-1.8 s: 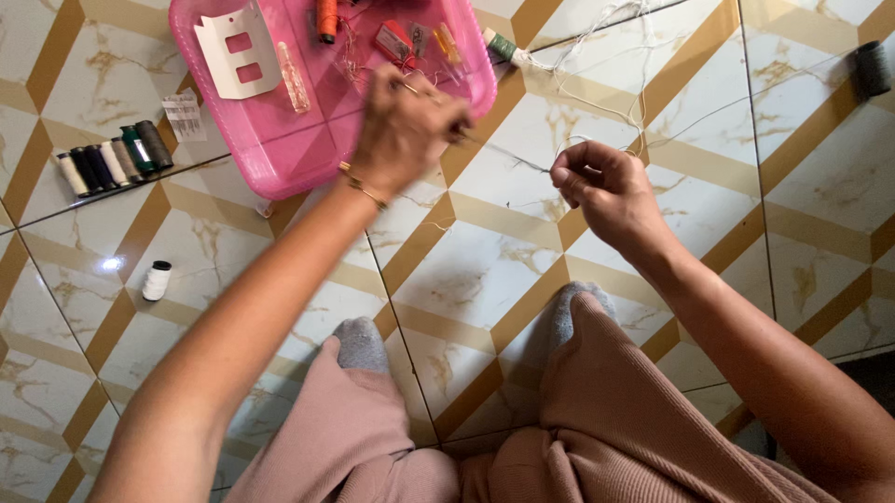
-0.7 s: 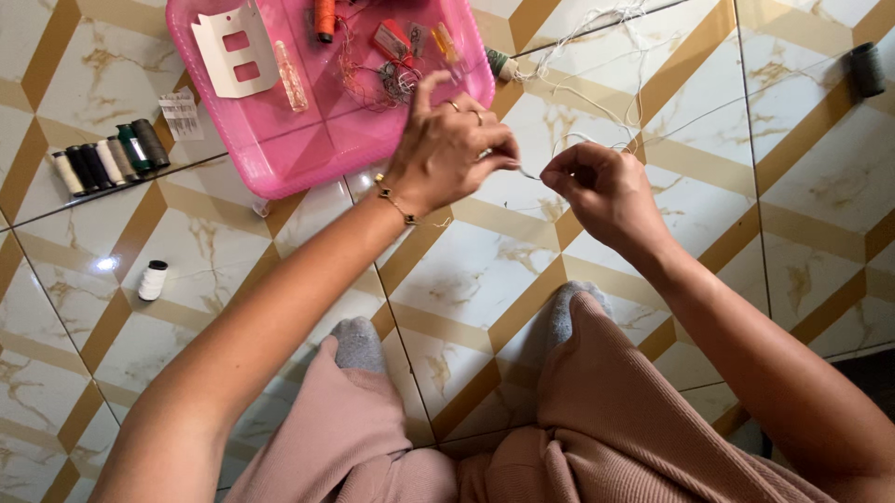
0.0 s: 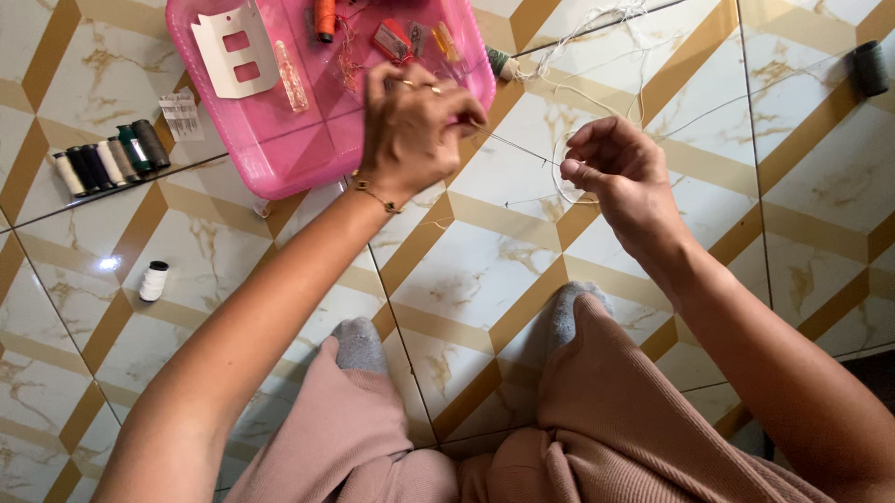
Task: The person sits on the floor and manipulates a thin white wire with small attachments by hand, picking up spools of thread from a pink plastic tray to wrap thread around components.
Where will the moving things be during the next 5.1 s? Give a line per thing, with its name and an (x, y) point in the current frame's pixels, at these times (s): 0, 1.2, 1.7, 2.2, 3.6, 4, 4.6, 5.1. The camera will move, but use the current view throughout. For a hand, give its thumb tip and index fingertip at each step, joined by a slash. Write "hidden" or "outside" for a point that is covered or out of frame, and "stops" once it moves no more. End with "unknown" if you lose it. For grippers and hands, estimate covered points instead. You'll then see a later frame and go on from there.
tangled white thread: (565, 170) (589, 165) (601, 171) (595, 170) (568, 177) (572, 168) (571, 177) (563, 186)
thin dark thread: (524, 149) (558, 132) (563, 146) (540, 154) (536, 144) (542, 147) (544, 172) (537, 171)
left hand: (466, 120)/(477, 124) (457, 156)/(460, 132) (401, 89)/(400, 94) (303, 84)/(310, 52) (365, 100)/(370, 100) (366, 99)/(384, 59) (523, 141)/(535, 141) (468, 115)/(482, 118)
right hand: (564, 166)/(573, 144) (637, 139)/(628, 141) (646, 170)/(641, 172) (625, 194)/(627, 191) (576, 163)/(572, 162) (586, 163)/(578, 156) (581, 199)/(570, 192) (578, 198)/(571, 193)

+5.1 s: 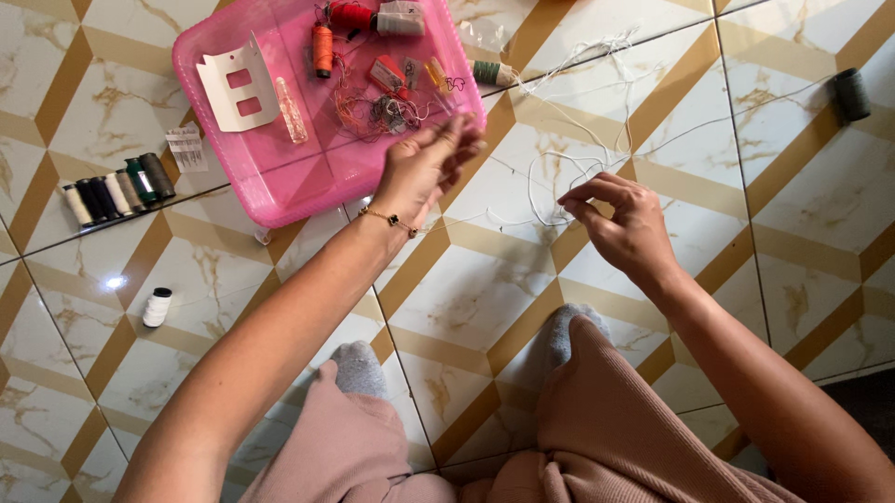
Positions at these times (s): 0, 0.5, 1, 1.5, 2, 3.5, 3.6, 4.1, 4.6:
tangled white thread: (557, 193) (557, 173) (554, 209) (559, 210) (548, 192) (560, 201) (557, 184) (542, 249) (509, 259)
thin dark thread: (531, 179) (505, 177) (537, 220) (521, 219) (492, 197) (486, 232) (502, 229) (518, 171) (509, 165)
left hand: (463, 125)/(477, 128) (517, 196)/(530, 208) (526, 215)/(539, 206) (503, 202)/(508, 197) (513, 232)/(518, 231) (511, 291)/(525, 292) (506, 297)/(518, 301) (506, 303)/(520, 294) (479, 213)/(465, 205)
right hand: (572, 204)/(565, 199) (566, 199)/(556, 196) (563, 244)/(556, 236) (547, 252)/(545, 253) (521, 211)/(524, 205) (493, 234)/(486, 242) (515, 208)/(501, 213) (537, 192)/(529, 145) (535, 178)/(535, 130)

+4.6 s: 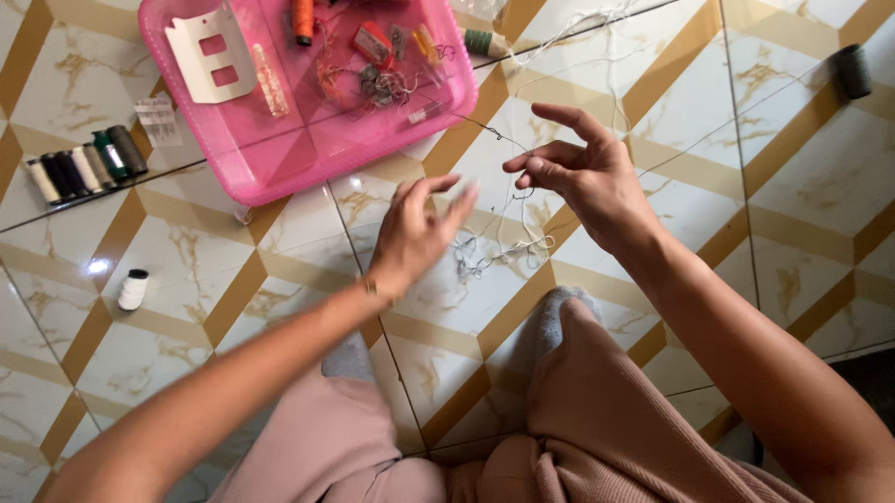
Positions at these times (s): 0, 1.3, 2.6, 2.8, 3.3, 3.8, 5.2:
tangled white thread: (506, 245) (554, 211) (566, 161) (566, 161) (617, 172) (652, 174) (671, 195)
thin dark thread: (509, 145) (477, 174) (472, 144) (497, 144) (513, 155) (501, 140) (565, 177)
left hand: (475, 196)/(461, 188) (235, 28)/(263, 41) (267, 48)/(214, 27) (420, 177)/(415, 121) (410, 141)/(408, 143) (329, 101)/(336, 113) (355, 120)/(344, 114)
right hand: (536, 160)/(537, 107) (547, 208)/(547, 211) (647, 179)/(647, 157) (666, 178)/(667, 172) (798, 194)/(799, 198) (856, 225)/(847, 218) (385, 166)/(375, 107)

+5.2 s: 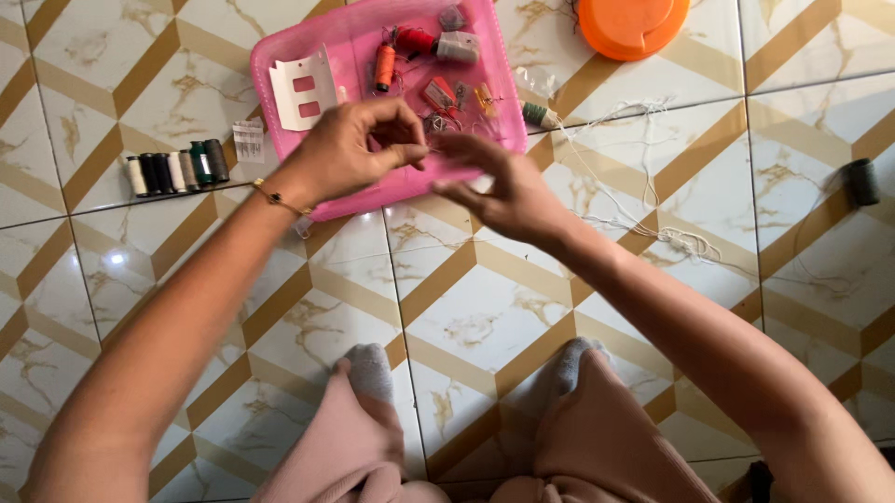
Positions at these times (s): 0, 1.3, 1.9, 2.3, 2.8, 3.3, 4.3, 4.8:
tangled white thread: (678, 238) (678, 238) (678, 238) (678, 238) (678, 238) (678, 238) (678, 238) (586, 229)
thin dark thread: (587, 217) hidden hidden hidden (704, 252) (674, 238) (656, 260) (614, 264)
left hand: (424, 154)/(415, 148) (415, 163)/(415, 180) (434, 223)/(445, 234) (346, 137)/(281, 82) (540, 261)/(528, 234) (472, 314)/(462, 291) (537, 282)/(493, 250) (522, 296)/(488, 262)
right hand: (441, 191)/(439, 146) (560, 111)/(554, 105) (529, 137)/(531, 144) (542, 116)/(527, 104) (588, 118)/(597, 104) (781, 239)/(783, 229) (714, 261)/(714, 261) (651, 267)/(648, 259)

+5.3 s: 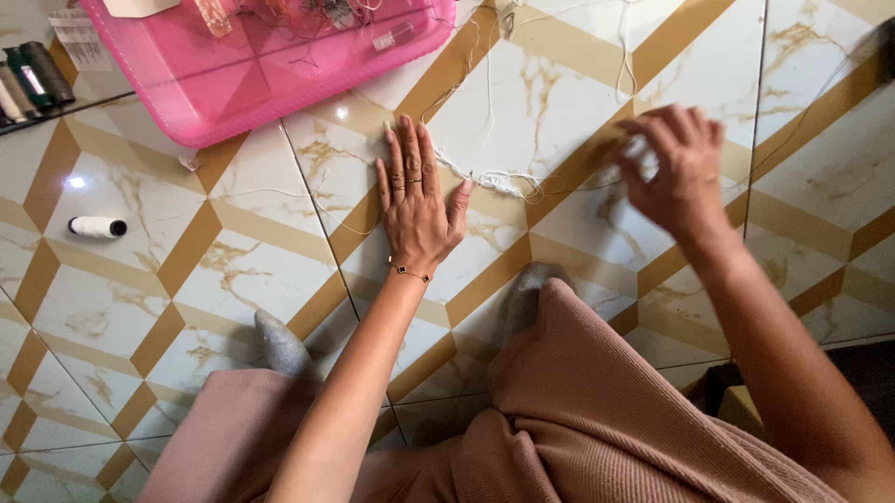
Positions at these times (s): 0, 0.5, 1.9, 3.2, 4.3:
tangled white thread: (489, 179) (503, 159) (686, 127) (684, 143) (574, 133)
thin dark thread: (573, 187) (570, 181) (502, 151) (625, 155) (503, 134)
left hand: (467, 180)/(417, 127) (463, 180)/(414, 128) (472, 191)/(419, 140) (494, 167)/(476, 130) (285, 144)/(272, 128)
right hand: (631, 142)/(627, 131) (599, 181)/(591, 176) (779, 142)/(775, 145) outside (832, 143)/(847, 125)

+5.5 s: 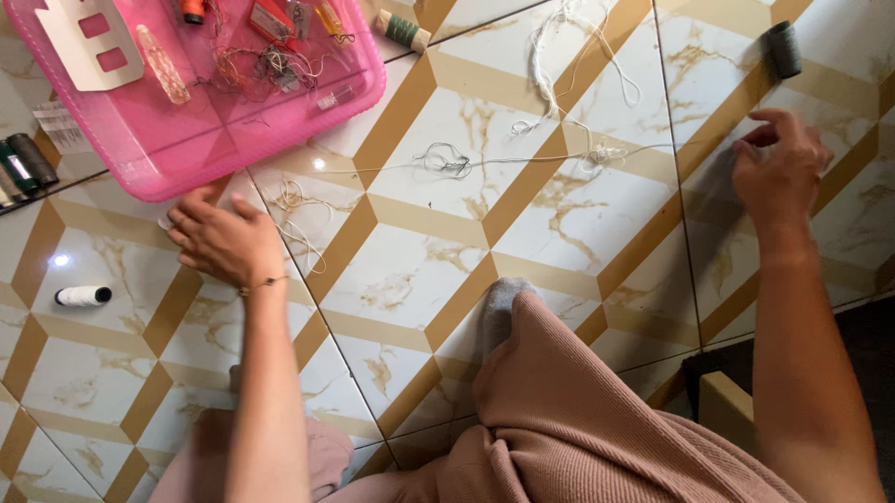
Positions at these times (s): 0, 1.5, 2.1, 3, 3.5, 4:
tangled white thread: (503, 162) (496, 168) (497, 164) (481, 169) (499, 169) (515, 168)
thin dark thread: (461, 163) (569, 161) (562, 164) (560, 166) (602, 159) (605, 163)
left hand: (235, 199)/(206, 195) (402, 177)/(381, 142) (417, 157)/(408, 160) (423, 174)/(378, 147) (413, 172)/(342, 171) (418, 174)/(353, 169)
right hand: (749, 152)/(760, 131) (707, 156)/(709, 144) (596, 170)/(591, 160) (599, 171)/(591, 163) (707, 150)/(702, 159) (659, 162)/(668, 148)

